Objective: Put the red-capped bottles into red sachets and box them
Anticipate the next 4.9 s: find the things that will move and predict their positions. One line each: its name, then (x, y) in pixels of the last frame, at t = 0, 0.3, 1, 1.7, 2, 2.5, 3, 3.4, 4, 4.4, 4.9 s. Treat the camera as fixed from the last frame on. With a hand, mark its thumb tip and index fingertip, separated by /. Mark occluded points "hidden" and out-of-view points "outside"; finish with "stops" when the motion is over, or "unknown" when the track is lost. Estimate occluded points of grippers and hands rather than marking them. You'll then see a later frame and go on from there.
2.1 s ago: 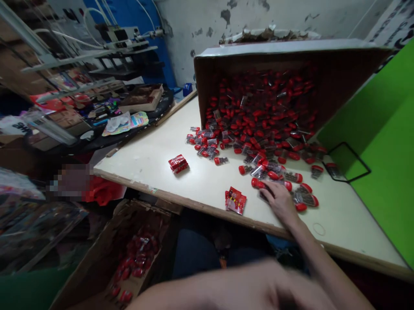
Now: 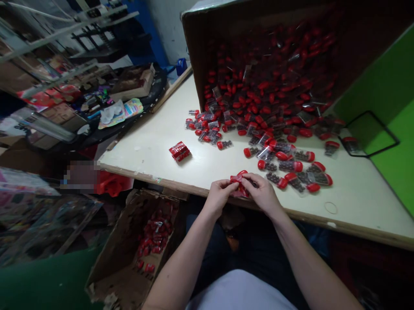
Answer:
red printed sachet: (237, 182) (230, 178) (231, 180) (234, 179) (229, 176) (233, 180) (238, 179) (238, 180) (231, 179) stops
red-capped bottle: (246, 179) (253, 184) (252, 193) (253, 192) (256, 195) (255, 194) (251, 194) (248, 192) (242, 194) (239, 193) (238, 196)
left hand: (239, 181)/(240, 186) (230, 173)/(230, 179) (228, 173)/(232, 178) (239, 180)/(239, 181) (232, 175)/(232, 178) (237, 179)/(238, 182) (246, 186)/(249, 190) (247, 189)/(250, 192) (240, 184)/(244, 191) (234, 183)/(241, 190) (235, 188)/(240, 193)
right hand: (244, 179)/(241, 178) (253, 188)/(255, 174) (249, 200)/(253, 188) (251, 199)/(255, 188) (254, 201)/(258, 189) (253, 200)/(257, 187) (249, 200)/(253, 191) (249, 199)/(251, 193) (243, 197)/(246, 193) stops

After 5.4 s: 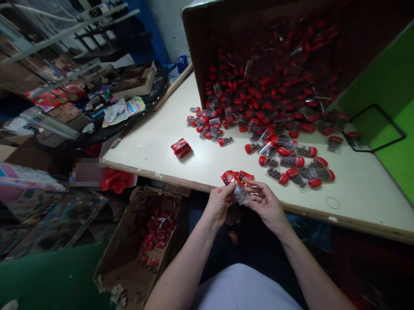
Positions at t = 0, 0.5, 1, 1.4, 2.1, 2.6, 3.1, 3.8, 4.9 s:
red printed sachet: hidden hidden (243, 180) (242, 180) (239, 179) (238, 179) (231, 170) (236, 172) (235, 173)
red-capped bottle: (278, 176) (278, 176) (280, 174) (278, 180) (279, 178) (253, 181) (259, 180) (253, 187) (247, 190)
left hand: (235, 182)/(240, 189) (240, 188)/(243, 192) (165, 205)/(159, 204) (245, 178)/(237, 178) (232, 173)/(235, 173) (231, 175)/(233, 176) (233, 168)/(230, 174) (238, 171)/(240, 172) (243, 179)/(248, 181)
right hand: (245, 201)/(249, 183) (243, 198)/(242, 183) (278, 176)/(281, 168) (280, 180)/(271, 173) (275, 183)/(279, 167) (251, 185)/(250, 173) (256, 186)/(262, 174) (251, 192)/(256, 181) (251, 191)/(250, 186)

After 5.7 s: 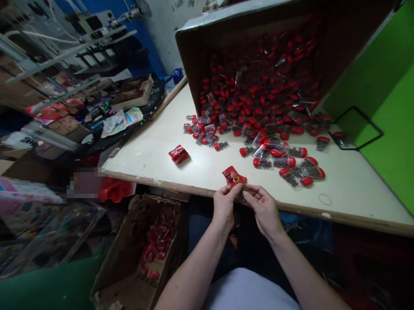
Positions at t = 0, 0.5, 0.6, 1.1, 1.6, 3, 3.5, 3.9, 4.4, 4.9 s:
red printed sachet: (232, 177) (228, 177) (230, 178) (236, 183) (200, 182) hidden hidden hidden hidden hidden
red-capped bottle: (241, 189) (239, 194) (240, 193) (241, 195) (204, 190) hidden hidden hidden hidden hidden
red printed sachet: hidden hidden hidden hidden (236, 182) (227, 175) (238, 180) (232, 177) stops
red-capped bottle: (262, 163) (262, 163) (262, 163) (262, 163) (262, 163) (253, 178) (257, 185) (244, 195) (252, 192) (250, 192)
left hand: (242, 184)/(241, 187) (234, 180)/(240, 185) (236, 182)/(241, 186) (245, 190)/(246, 189) (207, 191)/(207, 190) (230, 178)/(224, 180) (243, 182)/(242, 182) (235, 174)/(233, 177) (231, 178)/(231, 179) (233, 178)/(234, 179)
right hand: (244, 193)/(245, 187) (243, 204)/(246, 187) (244, 203)/(247, 186) (245, 197)/(248, 183) (255, 184)/(257, 173) (255, 181)/(251, 176) (259, 188)/(254, 181) (250, 202)/(247, 192) (254, 197)/(251, 187) (252, 197)/(250, 189)

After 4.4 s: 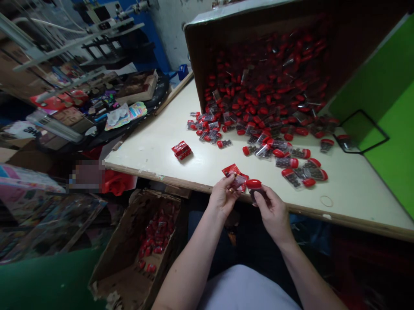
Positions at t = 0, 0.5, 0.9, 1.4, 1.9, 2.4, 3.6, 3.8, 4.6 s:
red-capped bottle: (255, 189) (253, 190) (249, 190) (249, 194) (246, 188) (245, 198) (240, 198) stops
left hand: (234, 175)/(234, 176) (236, 175)/(237, 177) (240, 178)/(242, 179) (246, 184)/(249, 185) (244, 183)/(244, 183) (241, 187)/(244, 187) (239, 188)/(242, 187) (236, 188)/(240, 188) (236, 189)/(241, 193)
right hand: (256, 194)/(254, 185) (255, 194)/(252, 186) (251, 196)/(248, 189) (250, 194)/(243, 191) (246, 194)/(244, 186) (244, 214)/(246, 184) (245, 206)/(242, 196) (242, 207)/(242, 196) (242, 201)/(244, 197)

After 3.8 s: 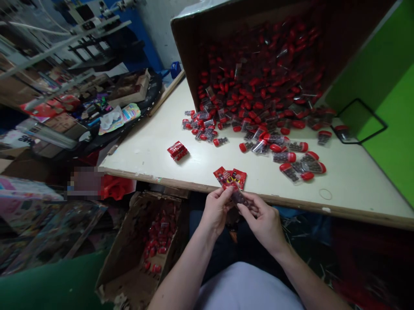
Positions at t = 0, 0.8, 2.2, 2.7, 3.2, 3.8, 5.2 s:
red printed sachet: (224, 177) (225, 180) (161, 202) hidden hidden hidden hidden
red-capped bottle: (237, 196) (235, 197) (164, 210) hidden hidden hidden hidden
red printed sachet: hidden hidden (236, 179) (236, 179) (234, 178) (232, 179) (228, 172)
red-capped bottle: (289, 171) (289, 171) (292, 171) (284, 174) (269, 175) (255, 176) (246, 188)
left hand: (233, 187)/(237, 187) (232, 188)/(238, 192) (177, 205)/(178, 207) (225, 179)/(221, 182) (230, 175)/(229, 176) (227, 175)/(227, 183) (230, 167)/(231, 172)
right hand: (240, 206)/(239, 195) (239, 201)/(241, 195) (284, 178)/(286, 172) (281, 177)/(285, 170) (274, 177)/(271, 175) (260, 177)/(255, 177) (253, 189)/(247, 187)

